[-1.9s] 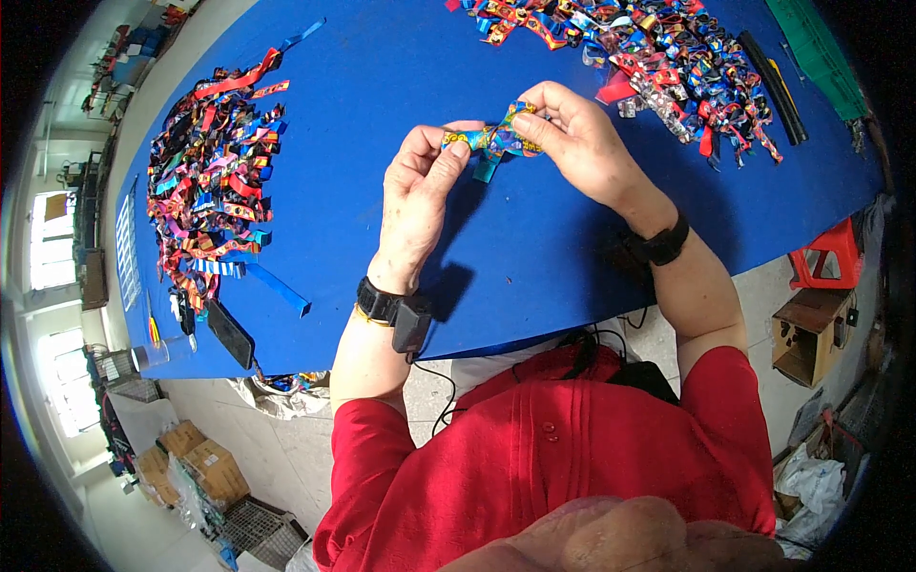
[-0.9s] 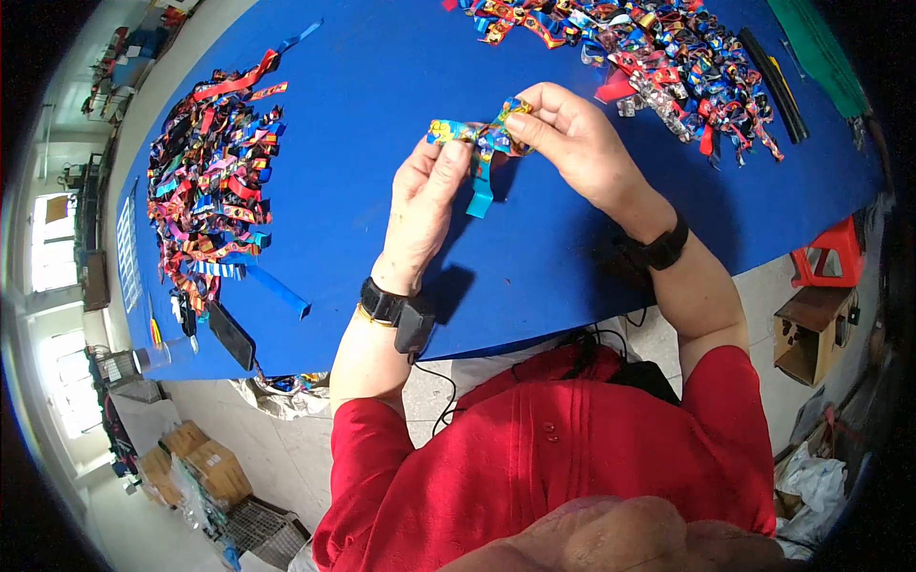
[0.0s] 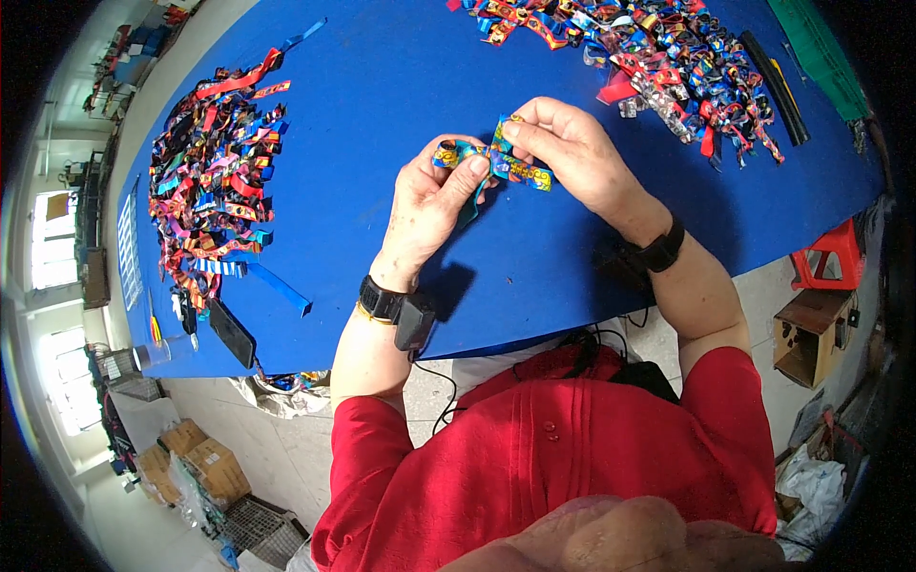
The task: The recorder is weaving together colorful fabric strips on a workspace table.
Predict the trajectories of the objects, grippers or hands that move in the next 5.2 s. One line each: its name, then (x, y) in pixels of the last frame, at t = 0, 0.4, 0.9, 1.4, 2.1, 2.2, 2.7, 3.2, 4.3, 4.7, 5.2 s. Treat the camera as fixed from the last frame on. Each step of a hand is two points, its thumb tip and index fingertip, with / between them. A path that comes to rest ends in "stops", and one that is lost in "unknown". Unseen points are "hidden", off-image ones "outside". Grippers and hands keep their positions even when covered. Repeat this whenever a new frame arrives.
crossed yellow and teal patterned fabric strips: (491, 159) (505, 178) (506, 186) (465, 163) (473, 169) (475, 170) (476, 174) (475, 173) (467, 186) (486, 213) (469, 175)
left hand: (485, 160)/(487, 149) (509, 180)/(506, 174) (508, 185)/(501, 180) (459, 166)/(460, 151) (463, 160)/(468, 150) (465, 161)/(469, 151) (467, 160)/(466, 156) (467, 164)/(466, 158) (464, 164)/(459, 164) (490, 195)/(485, 181) (455, 159)/(460, 154)
right hand: (509, 132)/(510, 140) (504, 158)/(497, 144) (499, 164)/(501, 157) (487, 167)/(481, 152) (490, 164)/(482, 153) (489, 165)/(481, 153) (486, 156)/(487, 139) (487, 160)/(486, 147) (478, 171)/(479, 151) (475, 186)/(479, 165) (484, 169)/(485, 152)

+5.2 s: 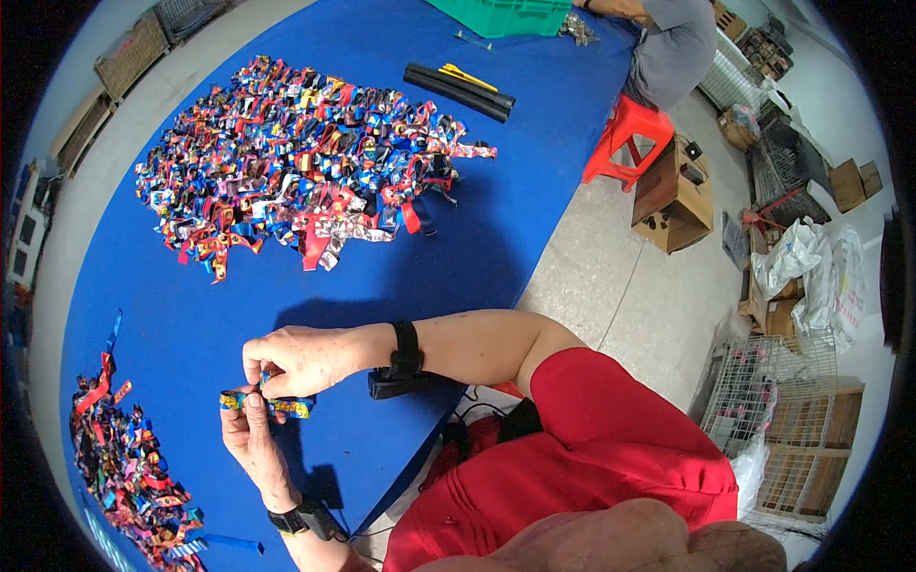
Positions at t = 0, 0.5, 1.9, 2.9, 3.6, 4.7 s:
crossed yellow and teal patterned fabric strips: (266, 402) (270, 404) (268, 398) (267, 404) (262, 386) (277, 383)
left hand: (250, 397)/(253, 388) (257, 397)/(257, 389) (247, 395)/(250, 386) (251, 397)/(252, 386) (239, 396)/(206, 385) (268, 389)/(271, 389)
right hand: (269, 393)/(262, 378) (268, 391)/(255, 376) (265, 404)/(269, 377) (266, 385)/(272, 377) (263, 378)/(267, 364) (264, 357)/(268, 357)

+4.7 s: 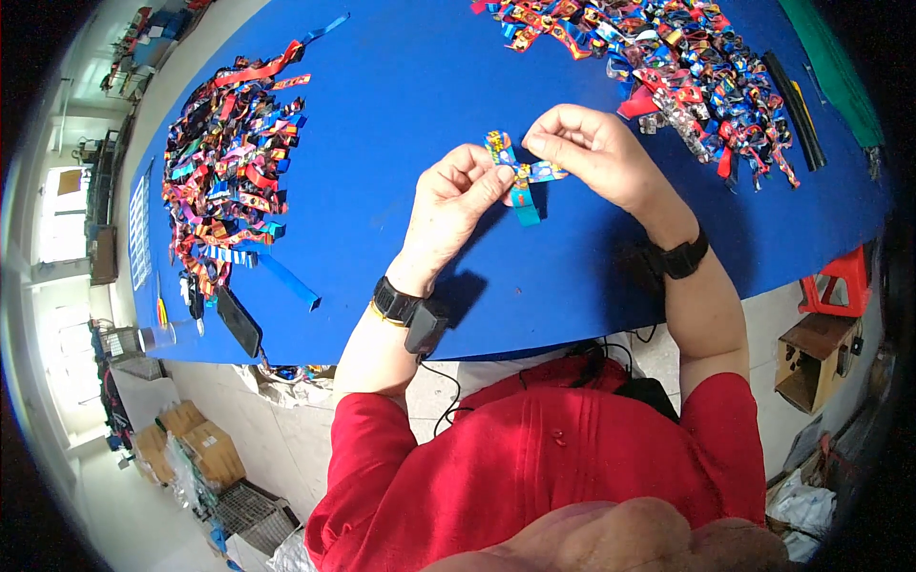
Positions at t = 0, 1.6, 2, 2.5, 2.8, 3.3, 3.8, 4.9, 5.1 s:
crossed yellow and teal patterned fabric strips: (520, 174) (517, 176) (519, 176) (502, 155) (508, 162) (502, 168) (502, 168) (509, 185) (510, 184)
left hand: (507, 173)/(506, 175) (499, 158)/(503, 164) (502, 161)/(504, 162) (491, 155)/(483, 145) (495, 157)/(484, 152) (453, 148)/(444, 151) (471, 153)/(468, 138) (481, 162)/(474, 153) (488, 161)/(474, 158)
right hand: (531, 143)/(529, 146) (529, 169)/(533, 168) (529, 171)/(533, 171) (534, 147)/(534, 125) (529, 182)/(527, 145) (546, 162)/(546, 140) (537, 188)/(508, 160) (535, 196)/(516, 187) (534, 195)/(516, 187)

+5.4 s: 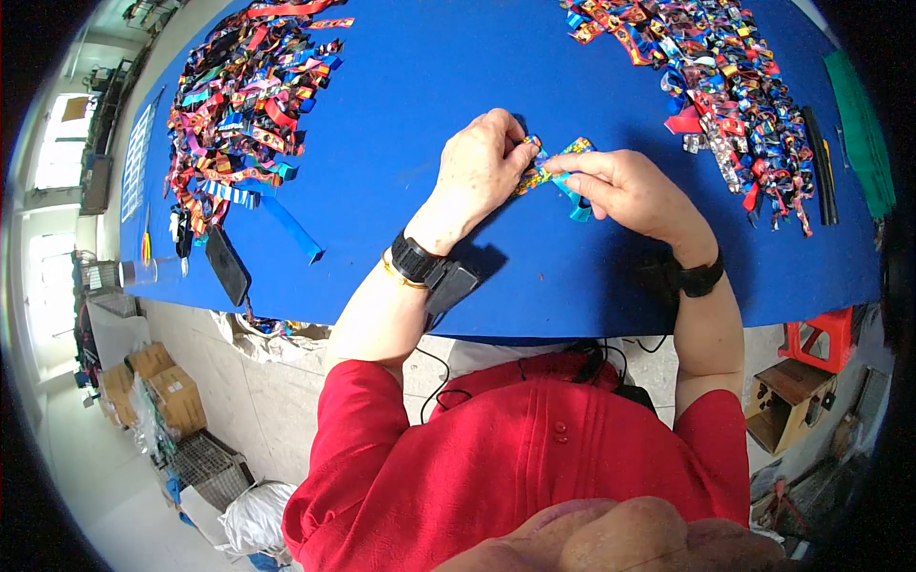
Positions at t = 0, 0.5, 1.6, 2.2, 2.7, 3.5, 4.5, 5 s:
crossed yellow and teal patterned fabric strips: (547, 169) (549, 167) (546, 165) (545, 161) (545, 159) (574, 192) (557, 154) (547, 152)
left hand: (534, 148)/(516, 142) (532, 144)/(514, 139) (522, 136)/(509, 138) (510, 208)/(539, 165) (508, 218)/(542, 165) (534, 198)/(551, 170) (538, 188)/(552, 152) (520, 197)/(543, 152)
right hand: (572, 184)/(553, 174) (576, 181)/(558, 169) (572, 180)/(554, 171) (561, 169)/(540, 160) (563, 154)/(543, 145) (581, 209)/(604, 206) (584, 160)/(611, 168) (536, 133)/(546, 121)

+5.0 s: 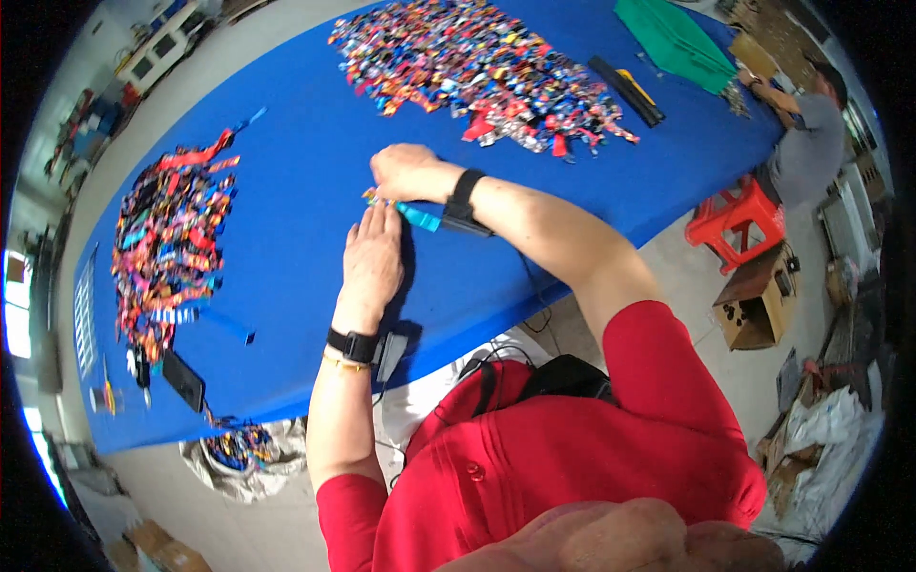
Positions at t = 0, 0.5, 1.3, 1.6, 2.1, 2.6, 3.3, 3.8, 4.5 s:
right hand: (380, 195)/(386, 185) (370, 197)/(379, 192) (365, 200)/(374, 189) (366, 205)/(373, 191) (363, 199)/(372, 189) (364, 202)/(372, 192) (368, 202)/(373, 187) (401, 188)/(399, 181) (401, 181)/(398, 171)

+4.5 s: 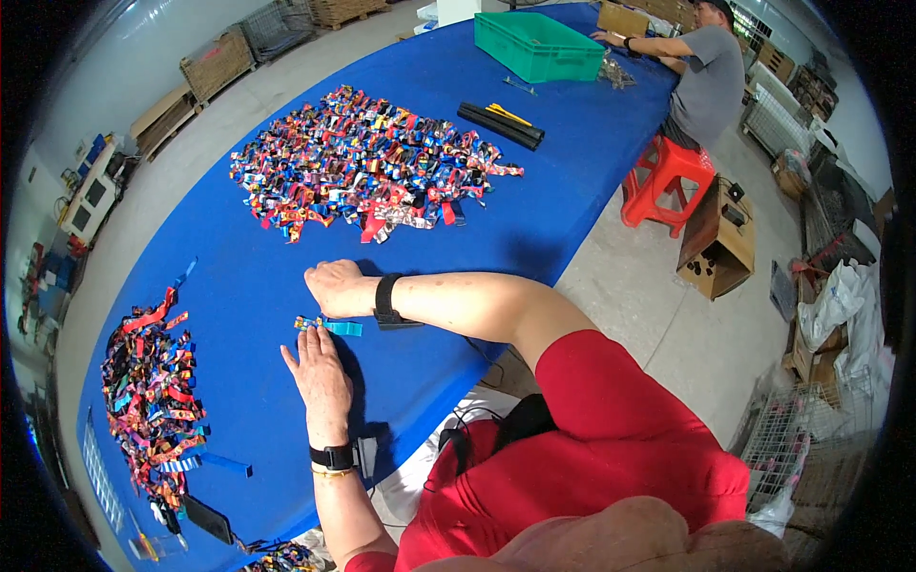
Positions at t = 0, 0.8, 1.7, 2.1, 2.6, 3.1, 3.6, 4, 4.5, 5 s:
left hand: (326, 363)/(317, 329) (326, 358)/(317, 327) (336, 353)/(322, 324) (340, 353)/(324, 326) (339, 361)/(323, 332) (328, 387)/(316, 354) (333, 359)/(322, 329) (335, 357)/(324, 329) (339, 353)/(328, 333) (353, 356)/(334, 341)
right hand: (326, 299)/(321, 291) (319, 315)/(321, 310) (324, 309)/(323, 284) (326, 301)/(328, 279) (328, 312)/(328, 281) (328, 311)/(328, 280) (325, 287)/(330, 271) (375, 327)/(356, 328) (351, 323)/(322, 320) (355, 307)/(329, 312)

